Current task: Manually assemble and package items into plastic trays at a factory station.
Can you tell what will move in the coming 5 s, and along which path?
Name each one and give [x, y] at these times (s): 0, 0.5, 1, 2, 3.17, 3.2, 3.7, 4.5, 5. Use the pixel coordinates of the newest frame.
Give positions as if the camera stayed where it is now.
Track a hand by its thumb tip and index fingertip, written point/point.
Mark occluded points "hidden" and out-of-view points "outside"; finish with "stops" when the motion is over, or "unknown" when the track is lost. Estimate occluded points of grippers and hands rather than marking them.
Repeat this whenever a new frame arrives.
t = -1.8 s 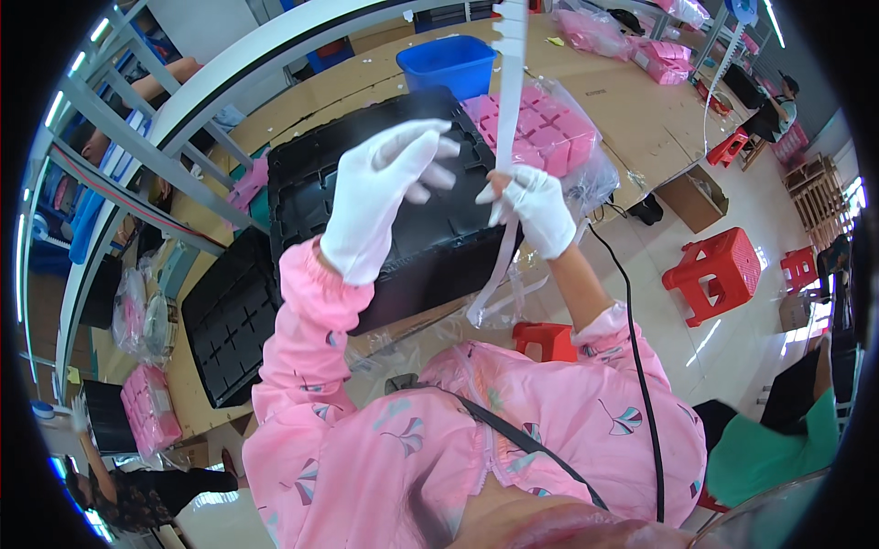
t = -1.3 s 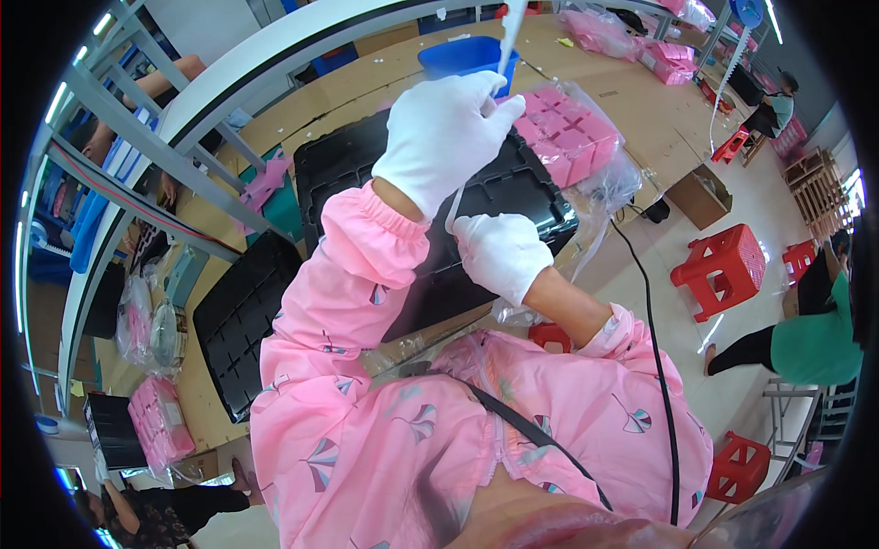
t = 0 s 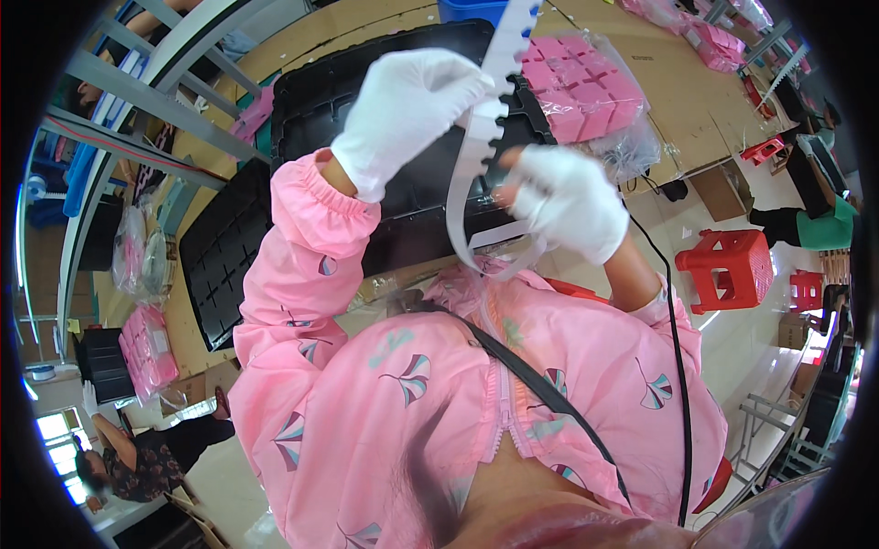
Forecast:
long white sticker strip: [482, 124] [513, 129] [511, 138] [505, 140] [476, 156] [476, 156] [490, 127] [490, 152] [491, 158]
small white sticker tab: hidden hidden hidden [519, 100] hidden hidden [510, 163] stops
left hand: [492, 85]/[489, 87] [511, 100]/[514, 102] [509, 102]/[512, 101] [508, 94]/[511, 93] [477, 88]/[480, 90] [476, 88]/[479, 90] [489, 91]/[491, 88] [483, 99]/[485, 92] [485, 103]/[487, 96]
right hand: [498, 196]/[505, 172] [518, 127]/[521, 100] [514, 125]/[519, 104] [510, 123]/[516, 107] [518, 154]/[514, 149] [520, 152]/[514, 150] [510, 124]/[511, 99] [496, 131]/[498, 131] [493, 137]/[491, 138]

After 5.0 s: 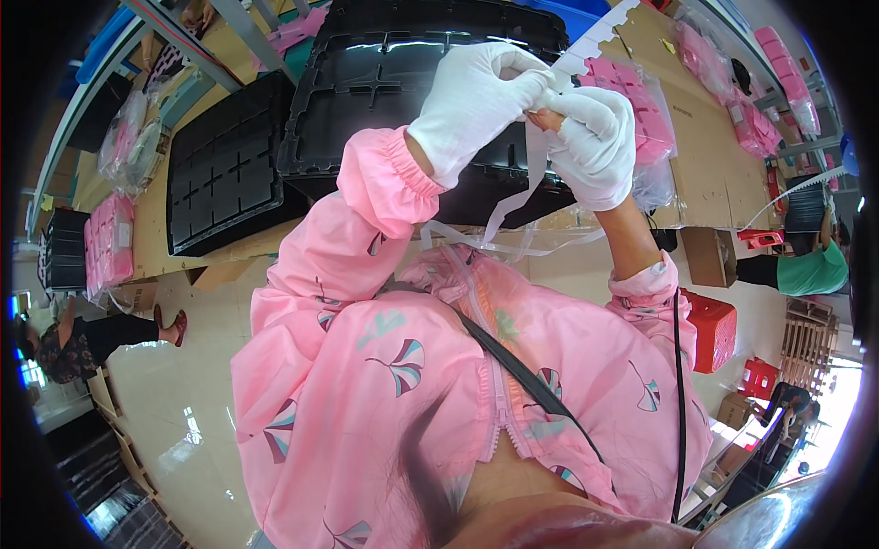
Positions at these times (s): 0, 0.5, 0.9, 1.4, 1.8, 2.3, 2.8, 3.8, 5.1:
long white sticker strip: [536, 135] [580, 112] [632, 137] [623, 122] [555, 99] [533, 89] [528, 108] [498, 57] [518, 94]
small white sticker tab: [544, 100] [411, 115] [339, 133] [326, 141] stops
left hand: [551, 82]/[554, 78] [576, 97]/[584, 94] [606, 144]/[605, 143] [592, 133]/[598, 129] [559, 71]/[555, 70] [560, 40]/[558, 38] [558, 44]/[552, 41] [507, 17]/[503, 18] [538, 32]/[530, 26]
right hand: [544, 117]/[546, 116] [536, 77]/[519, 65] [350, 117]/[356, 119] [338, 133]/[337, 127] [425, 42]/[421, 34] [571, 81]/[590, 68] [544, 90]/[553, 90] [543, 22]/[538, 23] [544, 81]/[554, 61]

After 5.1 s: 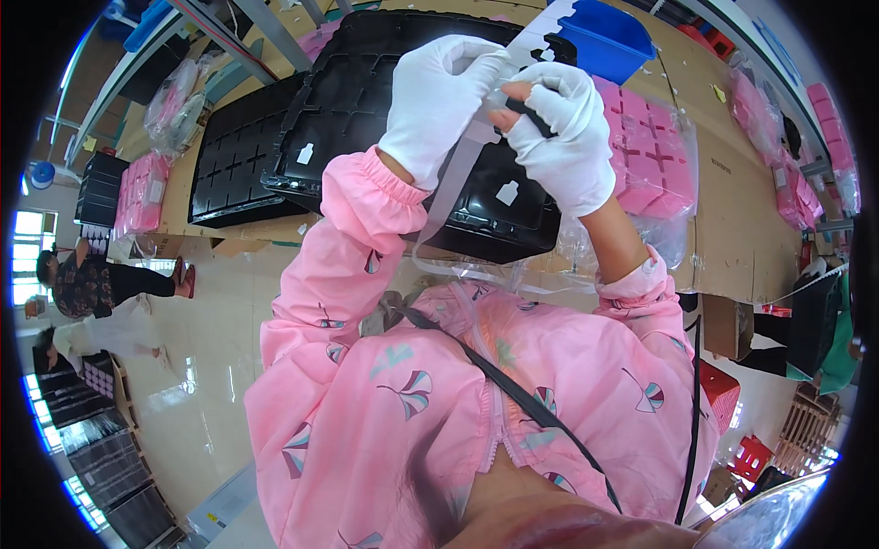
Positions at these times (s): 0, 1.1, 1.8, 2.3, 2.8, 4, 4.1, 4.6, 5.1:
long white sticker strip: [478, 132] [443, 133] [427, 130] [428, 135] [470, 62] [410, 69] [408, 72] [447, 110] [516, 203]
small white sticker tab: hidden hidden hidden [469, 100] [430, 28] [384, 33] [384, 33] [385, 29] hidden
left hand: [503, 62]/[501, 54] [488, 51]/[490, 55] [490, 45]/[491, 45] [490, 46]/[491, 47] [484, 73]/[496, 76] [416, 83]/[429, 80] [414, 83]/[428, 82] [440, 118]/[456, 111] [302, 136]/[308, 127]
right hand: [502, 119]/[513, 97] [475, 108]/[488, 113] [465, 103]/[469, 100] [469, 116]/[474, 116] [426, 23]/[425, 23] [380, 27]/[377, 29] [379, 28]/[376, 29] [387, 9]/outside [512, 95]/[507, 86]

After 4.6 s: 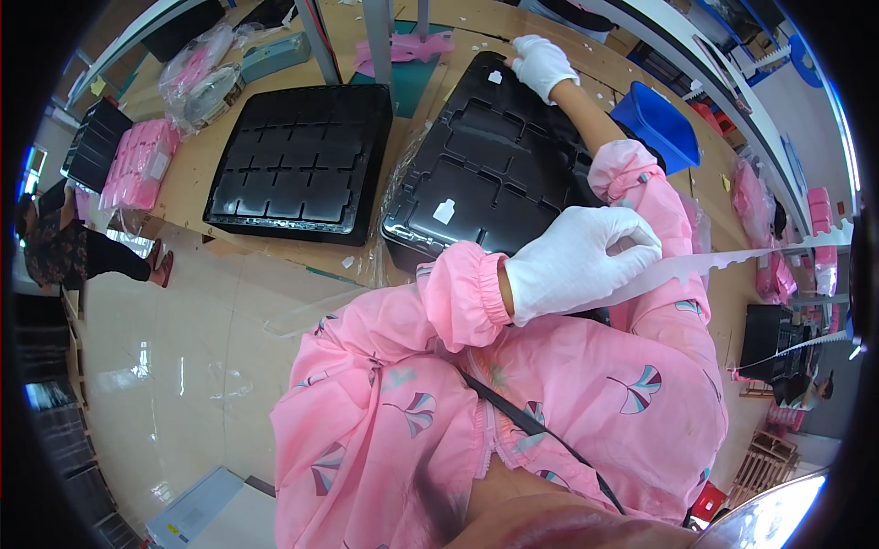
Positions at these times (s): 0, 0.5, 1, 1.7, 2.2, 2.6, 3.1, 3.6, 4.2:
long white sticker strip: [670, 269] [715, 358] stops
left hand: [646, 259]/[648, 251] [436, 185]/[440, 176] [430, 196]/[422, 203] [432, 207]/[428, 204] [420, 198]/[437, 179] [403, 207]/[415, 185] [403, 217]/[411, 195] [399, 222]/[405, 200] [459, 225]/[472, 205]
right hand: [506, 58]/[514, 45] [625, 205]/[623, 195] [622, 256]/[620, 247] [615, 274]/[614, 266] [566, 249]/[560, 234] [452, 197]/[451, 191] [448, 205]/[451, 201] [443, 204]/[450, 204] [475, 240]/[467, 224]

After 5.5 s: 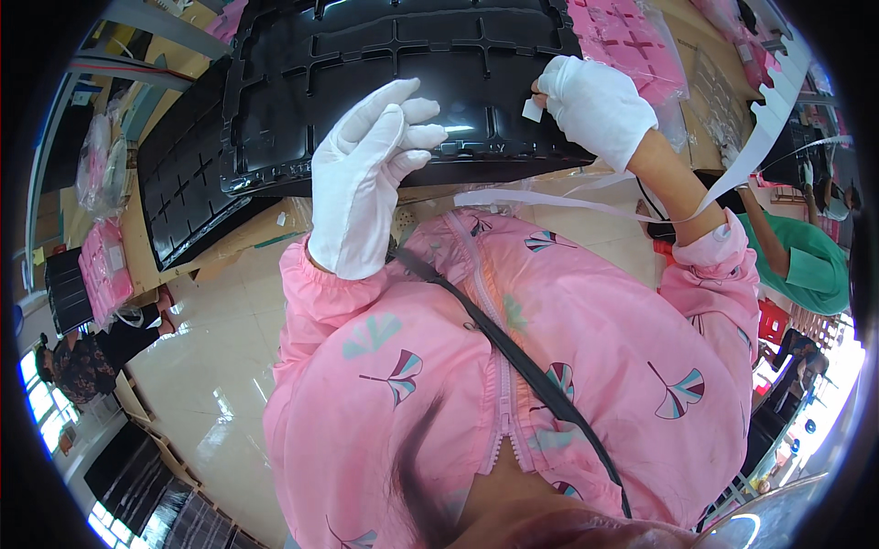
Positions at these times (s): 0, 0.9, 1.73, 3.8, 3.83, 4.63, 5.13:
small white sticker tab: [532, 110] [534, 110] [486, 108] hidden hidden hidden hidden
small white sticker tab: hidden hidden hidden [438, 37] [423, 50] hidden hidden
left hand: [391, 109]/[406, 84] [393, 111]/[411, 89] [443, 88]/[467, 83] [407, 63]/[436, 58] [399, 57]/[430, 54] [318, 101]/[354, 82] [327, 107]/[360, 85]
right hand: [562, 104]/[546, 95] [548, 107]/[556, 105] [515, 115]/[510, 106] [475, 28]/[469, 23] [454, 54]/[445, 47] outside outside

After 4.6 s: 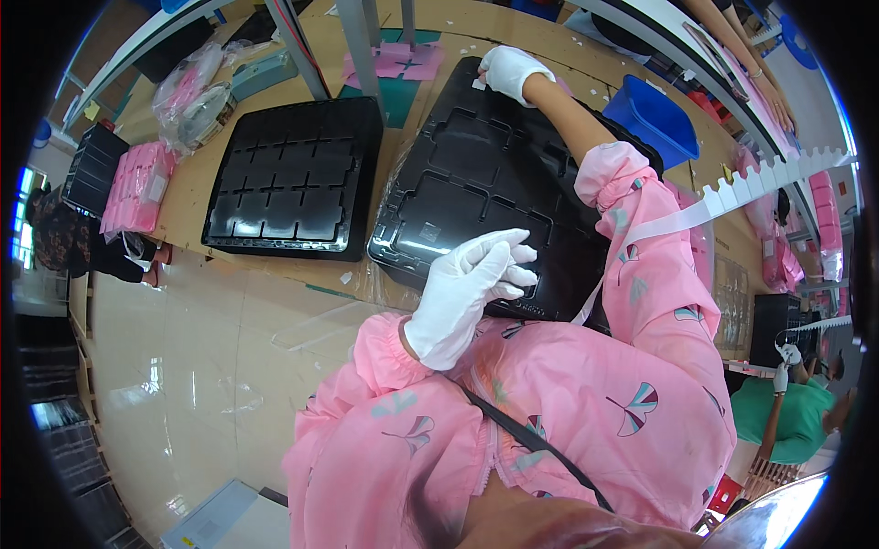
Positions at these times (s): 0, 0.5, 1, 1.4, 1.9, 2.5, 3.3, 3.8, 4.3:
black plastic tray: [514, 181] [514, 181] [520, 185] [524, 190] [537, 194] [541, 205] [530, 195] [533, 208] [533, 208]
small white sticker tab: [479, 84] [478, 84] [479, 83] [478, 84] [479, 85] [481, 85] [476, 83] [558, 130] hidden
left hand: [503, 243]/[520, 235] [507, 251]/[525, 241] [510, 255]/[528, 244] [502, 255]/[522, 244] [497, 257]/[519, 252] [494, 265]/[520, 264] [487, 254]/[514, 249] [530, 133]/[545, 141] [664, 119]/[667, 118]
right hand: [483, 79]/[486, 77] [480, 84]/[487, 80] [487, 80]/[488, 79] [486, 82]/[489, 81] [489, 86]/[492, 84] [494, 87]/[497, 87] [477, 74]/[481, 82] [558, 132]/[555, 142] [684, 200]/[678, 196]

